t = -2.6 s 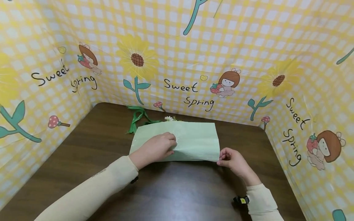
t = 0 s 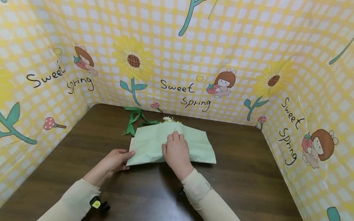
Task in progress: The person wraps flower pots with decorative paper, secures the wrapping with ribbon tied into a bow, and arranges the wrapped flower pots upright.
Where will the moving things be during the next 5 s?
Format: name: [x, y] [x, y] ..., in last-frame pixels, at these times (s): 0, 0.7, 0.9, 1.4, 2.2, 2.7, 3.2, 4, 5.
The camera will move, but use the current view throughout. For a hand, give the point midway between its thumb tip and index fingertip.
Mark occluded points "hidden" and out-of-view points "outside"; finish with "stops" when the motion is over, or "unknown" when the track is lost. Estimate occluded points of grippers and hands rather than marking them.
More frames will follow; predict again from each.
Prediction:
light green wrapping paper: [171, 144] [171, 145] [172, 144] [172, 145] [174, 144] [177, 144] [181, 143] [181, 146] [179, 147]
left hand: [128, 152] [131, 152] [132, 149] [133, 147] [142, 143] [149, 142] [155, 142] [157, 141] [167, 144]
right hand: [161, 142] [161, 143] [161, 144] [162, 143] [161, 145] [161, 144] [161, 145] [165, 143] [172, 138]

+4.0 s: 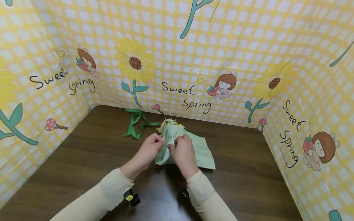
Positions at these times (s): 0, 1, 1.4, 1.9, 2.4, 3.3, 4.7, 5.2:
left hand: [158, 142] [168, 146] [165, 141] [168, 148] [168, 148] [168, 149] [168, 149] [171, 153]
right hand: [166, 144] [173, 140] [172, 142] [175, 141] [167, 157] [157, 165] [176, 144] [177, 145]

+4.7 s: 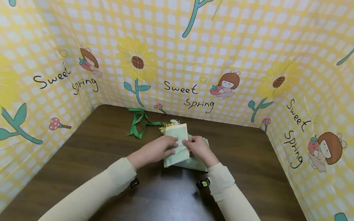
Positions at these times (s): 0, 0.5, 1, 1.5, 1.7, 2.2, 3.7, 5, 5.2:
right hand: [179, 143] [179, 145] [179, 143] [177, 144] [176, 159] [167, 163] [171, 165] [207, 152] [206, 153]

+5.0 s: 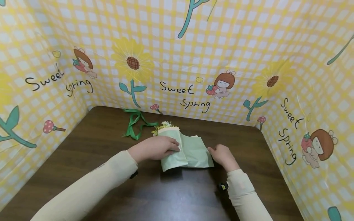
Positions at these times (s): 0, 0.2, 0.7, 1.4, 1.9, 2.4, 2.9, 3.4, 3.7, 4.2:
left hand: [171, 151] [170, 151] [168, 152] [171, 153] [173, 152] [174, 152] [176, 155] [169, 154] [171, 153] [180, 152]
right hand: [204, 151] [203, 152] [197, 150] [198, 153] [198, 151] [198, 147] [202, 158] [195, 153] [198, 152] [204, 153]

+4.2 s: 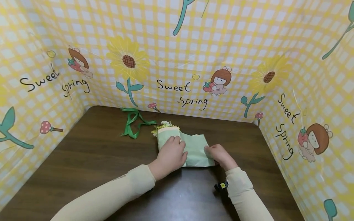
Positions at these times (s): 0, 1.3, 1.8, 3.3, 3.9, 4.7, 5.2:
light green wrapping paper: [185, 149] [183, 149] [183, 151] [178, 152] [177, 152] [174, 153] [174, 153]
left hand: [178, 150] [177, 156] [174, 152] [173, 155] [172, 154] [168, 154] [167, 154]
right hand: [202, 150] [197, 148] [197, 145] [179, 137] [177, 137] [173, 138] [171, 138]

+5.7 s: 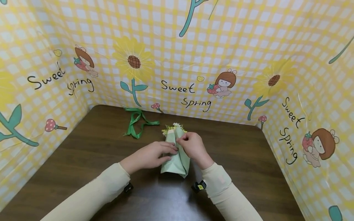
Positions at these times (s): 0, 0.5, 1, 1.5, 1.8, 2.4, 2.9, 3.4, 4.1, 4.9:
left hand: [169, 155] [166, 151] [172, 148] [171, 151] [171, 151] [171, 152] [171, 151] [169, 150] [174, 148] [177, 150]
right hand: [172, 141] [174, 136] [169, 147] [175, 151] [184, 158] [181, 165] [186, 166] [185, 169] [188, 172] [186, 167]

